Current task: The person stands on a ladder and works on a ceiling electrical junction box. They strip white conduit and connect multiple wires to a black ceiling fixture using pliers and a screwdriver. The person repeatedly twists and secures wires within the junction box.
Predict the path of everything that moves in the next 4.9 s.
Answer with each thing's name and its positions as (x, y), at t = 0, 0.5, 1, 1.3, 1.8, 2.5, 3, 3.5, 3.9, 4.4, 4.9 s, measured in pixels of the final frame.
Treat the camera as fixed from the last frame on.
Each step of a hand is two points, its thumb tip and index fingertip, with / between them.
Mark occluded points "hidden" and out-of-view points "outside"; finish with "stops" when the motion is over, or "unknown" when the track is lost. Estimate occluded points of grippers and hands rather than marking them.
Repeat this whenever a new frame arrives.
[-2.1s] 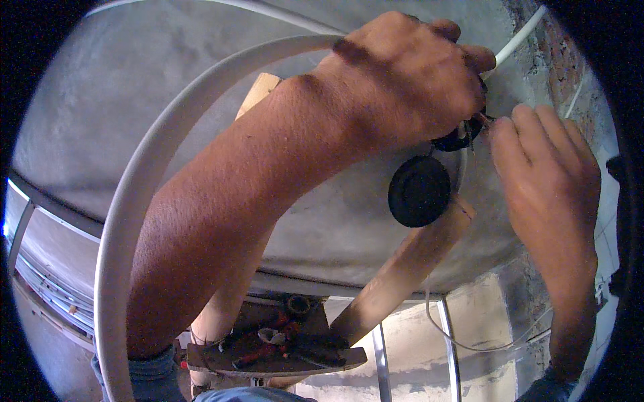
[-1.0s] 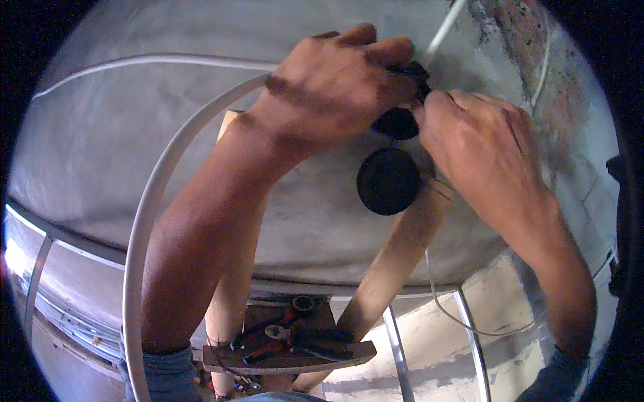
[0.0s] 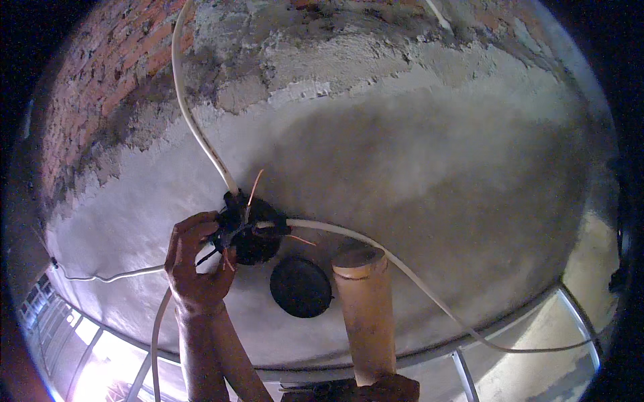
bunch of wires with twisted copper ends: (227, 255) (209, 244) (228, 254) (228, 254) (228, 254) (228, 254) (228, 254) (228, 254) (228, 254) (228, 254) (244, 246)
left hand: (231, 241)/(213, 221) (180, 238)/(178, 216) (220, 273)/(220, 258) (268, 338)/(269, 335) (247, 306)/(229, 284) (308, 330)/(304, 315) (276, 318)/(264, 299) (295, 355)/(289, 334) (266, 289)/(249, 258) (235, 261)/(226, 235) (248, 237)/(249, 216)
right hand: (360, 391)/(363, 396) (352, 395)/(361, 394) (358, 388)/(369, 382) (366, 381)/(375, 376) (379, 374)/(385, 370) (392, 371)/(397, 362) (402, 370)/(409, 359) (405, 370)/(411, 362) (389, 375)/(397, 366) (372, 375)/(381, 371) (314, 283)/(297, 253)

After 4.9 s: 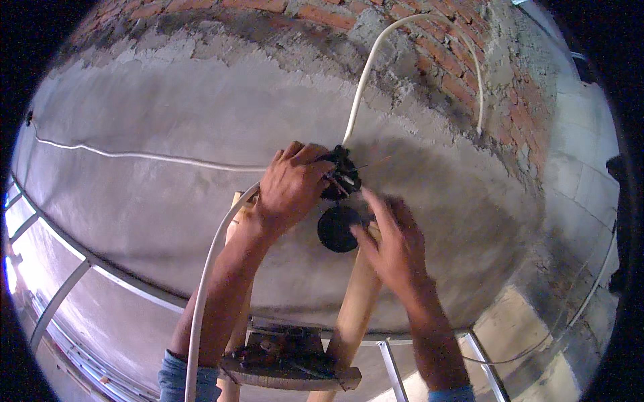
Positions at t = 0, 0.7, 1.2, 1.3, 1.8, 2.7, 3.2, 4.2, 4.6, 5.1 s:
red and black long-nose pliers: (260, 352) (260, 352) (260, 352) (260, 352) (260, 352) (280, 344) (261, 323) (420, 255) (411, 201) (410, 197)
dark-handled cutting pliers: (298, 355) (298, 355) (294, 354) (304, 355) (332, 327) (357, 349) (303, 356) (310, 361) stops
bunch of wires with twisted copper ends: (335, 182) (339, 161) (352, 161) (354, 162) (340, 176) (330, 169) (330, 169) (350, 182) (355, 186) (360, 180)
left hand: (325, 178)/(332, 166) (337, 167)/(333, 156) (341, 170)/(338, 162) (342, 169)/(339, 160) (315, 211)/(318, 188) (281, 358)/(277, 346) (254, 341)/(260, 329) (338, 185)/(341, 167) (337, 191)/(341, 183) (343, 186)/(344, 180)
right hand: (359, 227)/(367, 202) (333, 164)/(348, 159) (297, 374)/(300, 344) (310, 370)/(310, 344) (335, 340)/(327, 321) (366, 355)/(350, 342) (306, 372)/(305, 348) (421, 283)/(414, 258) (438, 226)/(426, 202) (437, 224)/(436, 191)

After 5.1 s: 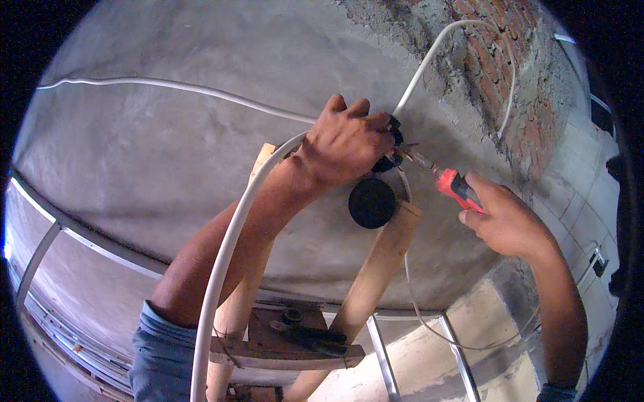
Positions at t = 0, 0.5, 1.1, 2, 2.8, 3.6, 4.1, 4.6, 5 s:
red and black long-nose pliers: (452, 183) (481, 171) (467, 171) (452, 190) (448, 193) (442, 206) (463, 193) (450, 192) (452, 193)
left hand: (379, 154)/(379, 148) (385, 154)/(391, 145) (386, 147)/(384, 142) (390, 146)/(385, 142) (381, 147)/(385, 143) (379, 154)/(379, 150) (385, 154)/(380, 150) stops
right hand: (466, 214)/(468, 182) (514, 191)/(508, 149) (493, 193)/(495, 152) (456, 218)/(477, 184) (446, 216)/(465, 196) (448, 236)/(453, 212) (470, 222)/(481, 188) (459, 216)/(472, 198) (461, 216)/(476, 201)

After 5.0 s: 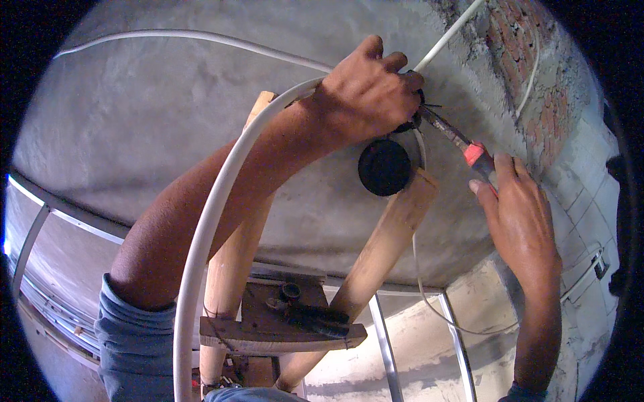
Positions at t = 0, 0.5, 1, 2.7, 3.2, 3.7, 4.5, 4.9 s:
red and black long-nose pliers: (475, 155) (448, 156) (436, 181) (424, 182) (422, 181) (395, 190) (416, 211) (412, 199)
bunch of wires with twisted copper ends: (422, 108) (395, 112) (398, 115) (391, 125) (395, 117) (392, 119) (381, 128) (384, 128)
left hand: (396, 108)/(391, 102) (375, 112)/(380, 104) (374, 110)/(382, 99) (371, 115)/(372, 103) (374, 108)/(378, 96) (372, 103)/(378, 93) (368, 109)/(375, 99) (371, 112)/(375, 102)
right hand: (483, 183)/(499, 168) (463, 189)/(481, 166) (425, 215)/(435, 214) (424, 217)/(433, 201) (414, 208)/(414, 205) (385, 218)/(368, 213) (413, 245)/(399, 224) (425, 234)/(392, 197)

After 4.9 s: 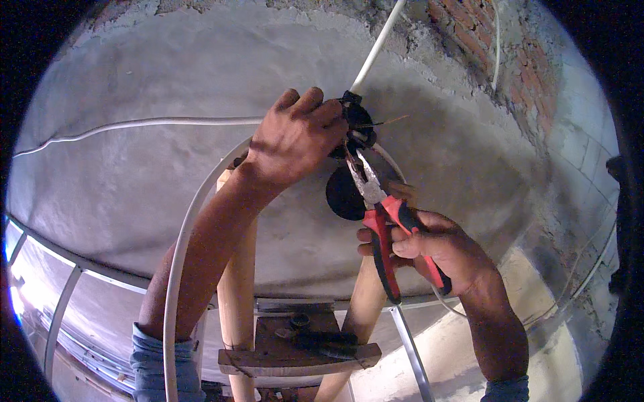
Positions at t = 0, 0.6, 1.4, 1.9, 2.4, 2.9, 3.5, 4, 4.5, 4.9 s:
red and black long-nose pliers: (384, 215) (364, 216) (353, 225) (360, 241) (402, 203) (395, 206) (360, 221) (349, 222) (365, 222) (363, 212)
bunch of wires with twisted copper ends: (348, 153) (347, 148) (344, 149) (345, 153) (355, 149) (353, 150) (342, 151) (343, 138) (334, 154) (337, 148)
left hand: (332, 141)/(333, 131) (333, 141)/(334, 130) (328, 138)/(333, 126) (330, 138)/(330, 128) (336, 136)/(334, 126) (338, 138)/(339, 128) (329, 135)/(332, 125) (319, 138)/(321, 129) (322, 138)/(324, 127) (330, 138)/(329, 129)
right hand: (398, 247)/(370, 217) (379, 245)/(346, 213) (368, 249)/(329, 234) (367, 268)/(337, 235) (416, 238)/(411, 204) (394, 240)/(391, 221) (348, 260)/(343, 248) (376, 267)/(331, 243) (363, 261)/(349, 233) (360, 250)/(347, 232)

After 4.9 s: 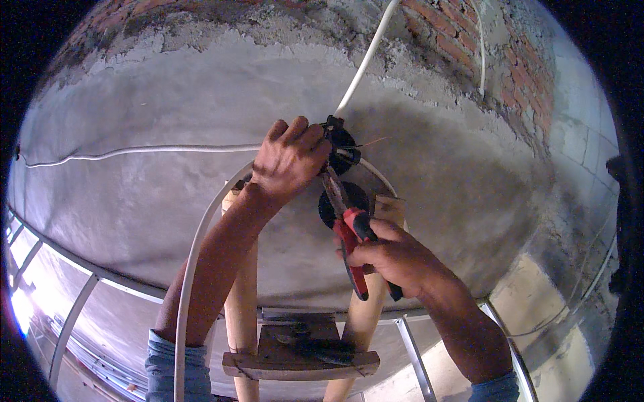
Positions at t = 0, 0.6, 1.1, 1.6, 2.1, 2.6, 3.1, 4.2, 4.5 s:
red and black long-nose pliers: (352, 224) (340, 233) (334, 235) (348, 215) (348, 284) (306, 334) (297, 335) (280, 357) (284, 358)
bunch of wires with twisted copper ends: (326, 167) (331, 169) (330, 171) (324, 161) (331, 171) (332, 175) (337, 150) stops
left hand: (321, 158)/(319, 150) (320, 159)/(322, 149) (319, 160)/(321, 150) (315, 157)/(325, 144) (320, 166)/(324, 150) (326, 185)/(330, 162) (334, 150)/(323, 140) (336, 160)/(321, 146) (332, 162)/(322, 150)
right hand: (350, 259)/(340, 243) (331, 259)/(319, 252) (335, 264)/(306, 243) (343, 245)/(342, 228) (335, 305)/(330, 289) (294, 343)/(287, 327) (281, 347)/(281, 329) (282, 365)/(286, 347) (310, 360)/(312, 342)

